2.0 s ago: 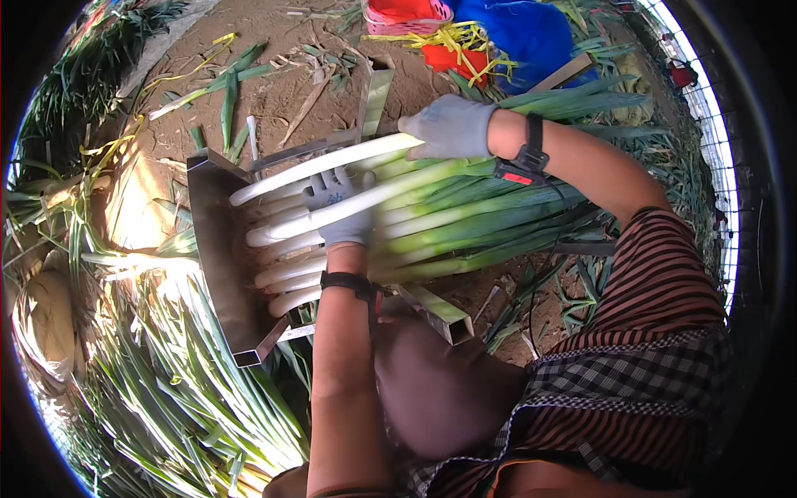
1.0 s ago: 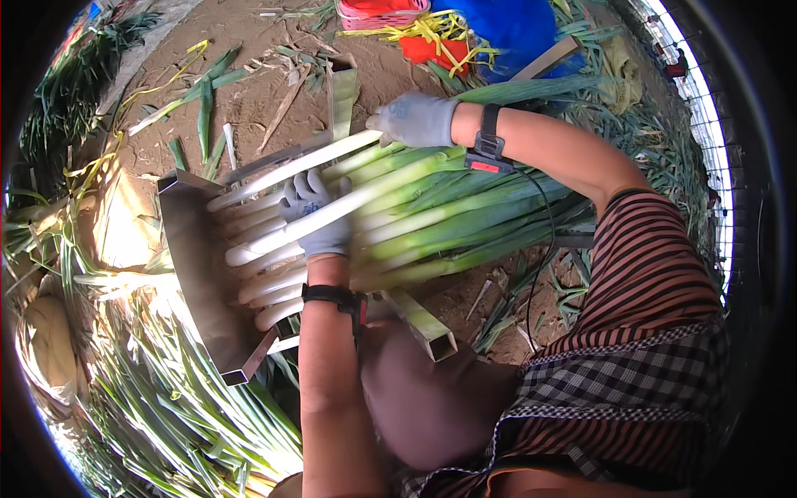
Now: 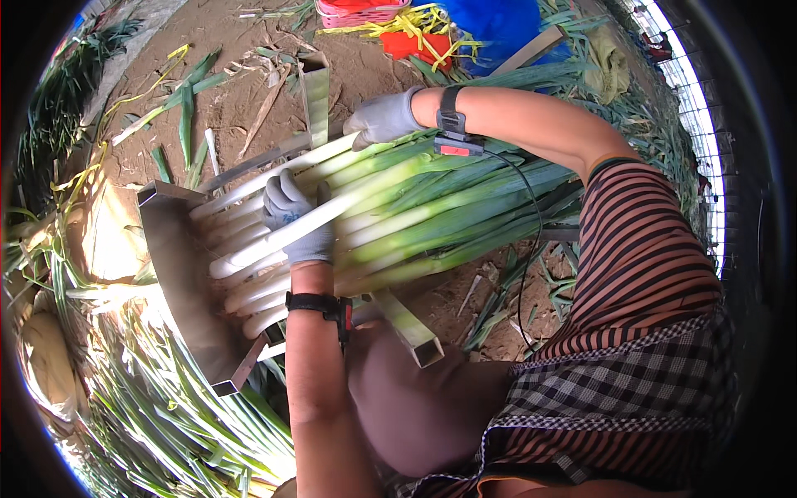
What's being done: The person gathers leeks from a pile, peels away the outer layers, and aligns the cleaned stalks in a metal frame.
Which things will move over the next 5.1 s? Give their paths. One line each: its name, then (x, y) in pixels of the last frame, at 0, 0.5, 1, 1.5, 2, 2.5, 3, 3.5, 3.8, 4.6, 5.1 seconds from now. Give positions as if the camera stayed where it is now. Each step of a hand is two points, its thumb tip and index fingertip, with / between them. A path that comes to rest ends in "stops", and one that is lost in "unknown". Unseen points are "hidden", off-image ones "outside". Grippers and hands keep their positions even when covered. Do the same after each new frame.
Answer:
long leek: (377, 184) (370, 186) (376, 179) (373, 168) (367, 185) hidden hidden hidden hidden hidden hidden
bunch of leeks: hidden hidden hidden hidden hidden hidden (309, 456) (327, 463) (317, 486) (350, 404) (447, 126)
left hand: (321, 185)/(285, 172) (319, 182)/(273, 163) (326, 185)/(278, 166) (310, 310)/(285, 281) (286, 461)/(264, 442) outside outside outside outside outside (245, 492)/(240, 480)
right hand: (356, 153)/(351, 141) (340, 160)/(353, 144) (382, 190)/(367, 152) (397, 179)/(397, 152) (392, 174)/(389, 166) (407, 468)/(382, 448) (338, 462)/(326, 461) (350, 475)/(349, 471) (324, 497)/(319, 496) unknown

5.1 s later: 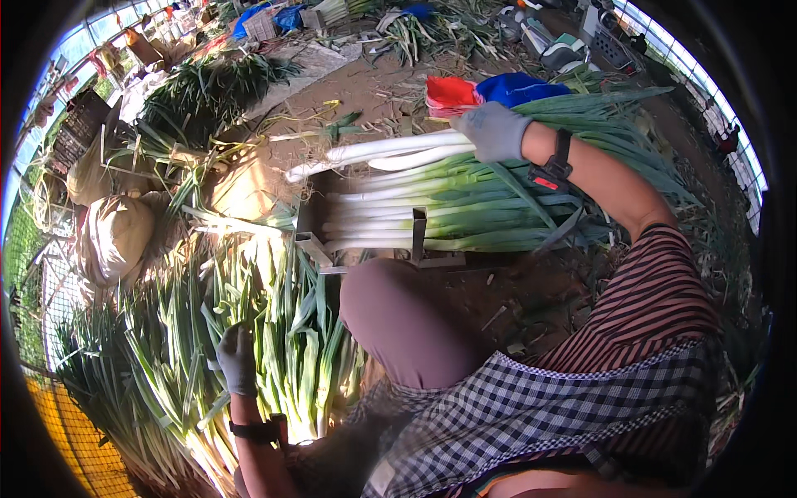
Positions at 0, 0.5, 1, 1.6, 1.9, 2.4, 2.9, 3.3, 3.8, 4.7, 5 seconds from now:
bunch of leeks: (473, 141) (438, 190) (462, 188) (474, 194) (443, 188) (427, 176) stops
bunch of leeks: hidden hidden hidden hidden hidden (269, 408) (282, 424) (309, 414) (244, 402) outside (419, 73)
left hand: (243, 327)/(246, 323) (353, 201)/(362, 210) (342, 227)/(349, 223) (341, 217)/(354, 213) (356, 214)/(367, 235) (172, 436)/(183, 419) outside/(173, 491) outside outside (174, 292)/(178, 282) (324, 212)/(317, 196)
right hand: (479, 147)/(464, 128) (421, 204)/(415, 184) (458, 195)/(455, 183) (459, 194)/(462, 178) (412, 197)/(417, 176) (348, 210)/(334, 191) (325, 420)/(306, 425) (331, 427)/(323, 427) (265, 405)/(244, 398) outside (428, 70)/(401, 43)

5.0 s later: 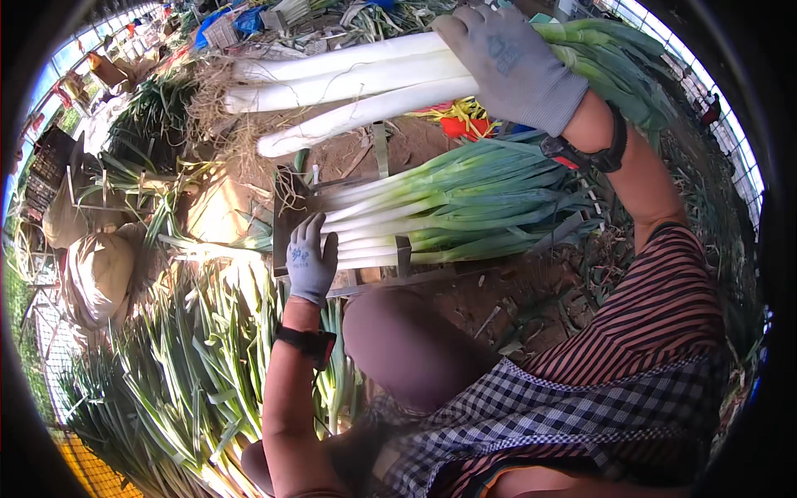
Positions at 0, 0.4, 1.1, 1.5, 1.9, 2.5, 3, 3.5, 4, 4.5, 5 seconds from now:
bunch of leeks: (473, 65) (475, 167) (411, 196) (427, 180) stops
bunch of leeks: hidden hidden hidden hidden (261, 460) (313, 439) (313, 454) (237, 453) (218, 483) (247, 495) (184, 451)
left hand: (332, 235)/(321, 216) (397, 224)/(384, 208) (370, 219)/(352, 201) (228, 406)/(229, 389) outside outside outside outside outside outside outside
right hand: (478, 63)/(450, 26) (484, 173)/(461, 146) (395, 232)/(379, 194) (380, 180)/(365, 162) (278, 405)/(262, 386) (328, 446)/(320, 443) (324, 470)/(320, 467) (249, 460)/(241, 450) (220, 475)/(211, 462) outside/(224, 480) (186, 466)/(169, 453)

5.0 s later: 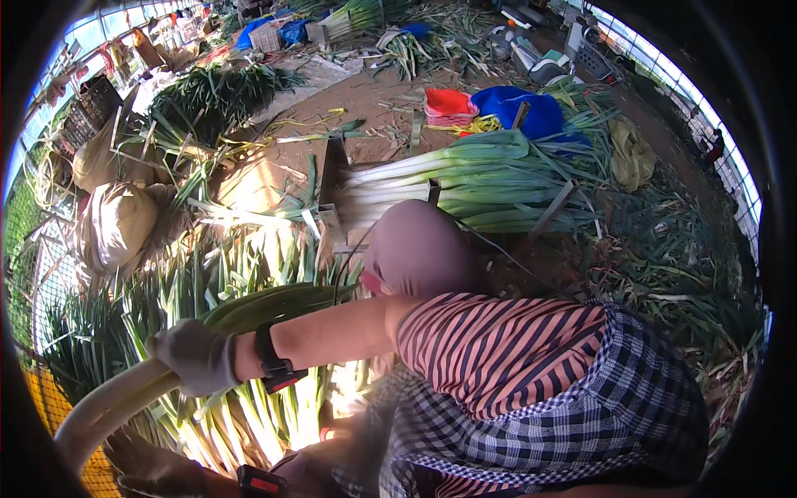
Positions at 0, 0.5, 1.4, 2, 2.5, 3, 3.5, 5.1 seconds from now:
bunch of leeks: (187, 359) outside (435, 174) hidden hidden hidden hidden hidden
bunch of leeks: hidden hidden hidden (268, 451) (306, 426) (298, 441) (319, 447) (145, 159)
left hand: (120, 476)/(106, 439) (142, 337)/(140, 313) unknown
right hand: (182, 379)/(167, 360) outside (448, 187)/(438, 163) (293, 405)/(283, 386) (318, 426)/(303, 420) (318, 436)/(310, 429) (328, 456)/(328, 447) (78, 216)/(36, 166)

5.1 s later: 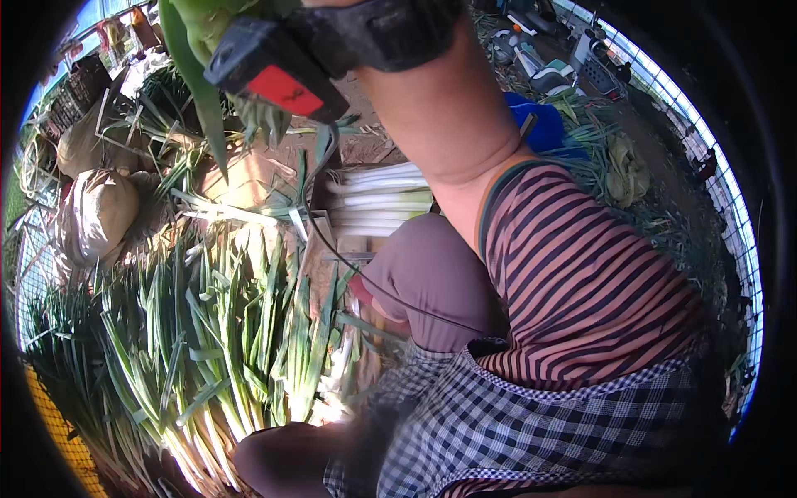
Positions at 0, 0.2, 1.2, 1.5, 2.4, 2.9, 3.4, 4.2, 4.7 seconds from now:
bunch of leeks: (218, 44) (280, 97) (380, 190) (380, 190) hidden hidden hidden hidden hidden
bunch of leeks: hidden hidden (236, 377) (236, 377) (243, 400) (201, 394) (292, 453) (282, 456) (187, 439)
left hand: (154, 467)/(150, 450) (183, 435)/(181, 423) outside (280, 475)/(286, 469) (285, 474)/(282, 469) (258, 481)/(255, 472) outside/(272, 490) outside/(264, 497) (154, 472)/(138, 453)

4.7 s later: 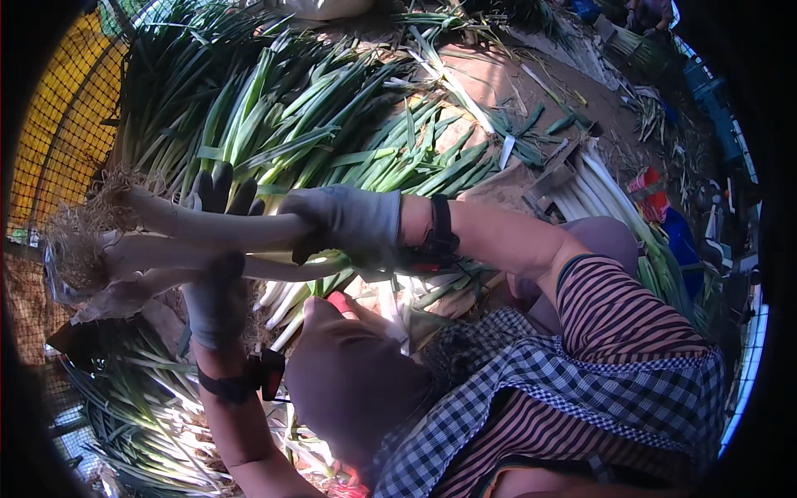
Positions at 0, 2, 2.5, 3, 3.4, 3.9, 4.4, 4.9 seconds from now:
bunch of leeks: (311, 237) hidden (681, 240) (659, 211) (659, 211) hidden hidden hidden
bunch of leeks: hidden hidden hidden (222, 165) (222, 165) (222, 165) (222, 165) (230, 184)

